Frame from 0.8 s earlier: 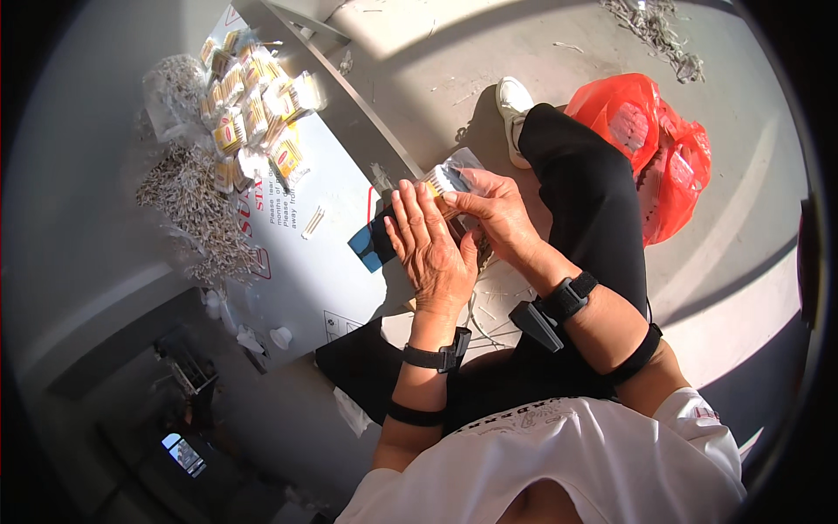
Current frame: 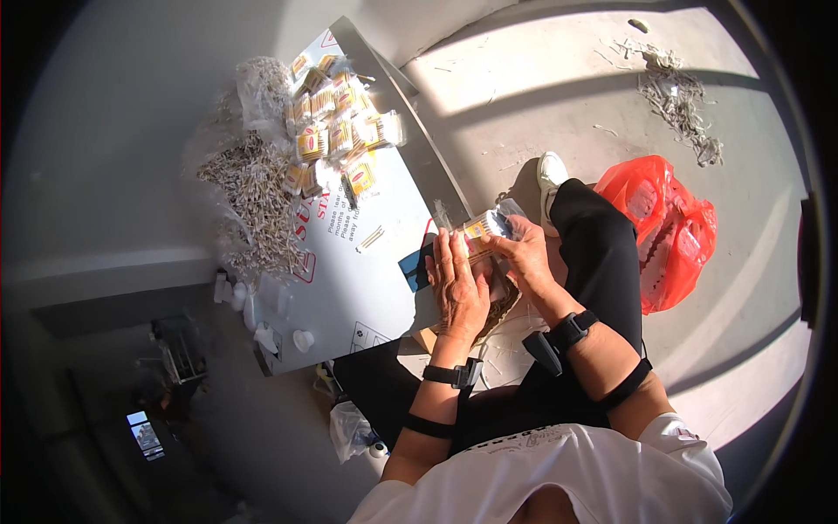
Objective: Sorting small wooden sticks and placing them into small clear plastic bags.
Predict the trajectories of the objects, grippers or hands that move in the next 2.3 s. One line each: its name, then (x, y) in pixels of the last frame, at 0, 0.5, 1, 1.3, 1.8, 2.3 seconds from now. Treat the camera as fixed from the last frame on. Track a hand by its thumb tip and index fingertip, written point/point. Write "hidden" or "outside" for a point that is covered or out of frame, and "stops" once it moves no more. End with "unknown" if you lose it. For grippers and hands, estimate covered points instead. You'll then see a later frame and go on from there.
left hand: (480, 272)/(453, 232) (481, 266)/(453, 231) (478, 264)/(448, 227) (481, 262)/(438, 232) (450, 237)/(447, 222) (464, 225)/(463, 208)
right hand: (482, 238)/(487, 227) (485, 238)/(489, 229) (491, 240)/(492, 227) (499, 237)/(504, 233) (496, 241)/(501, 236) (488, 239)/(498, 242)

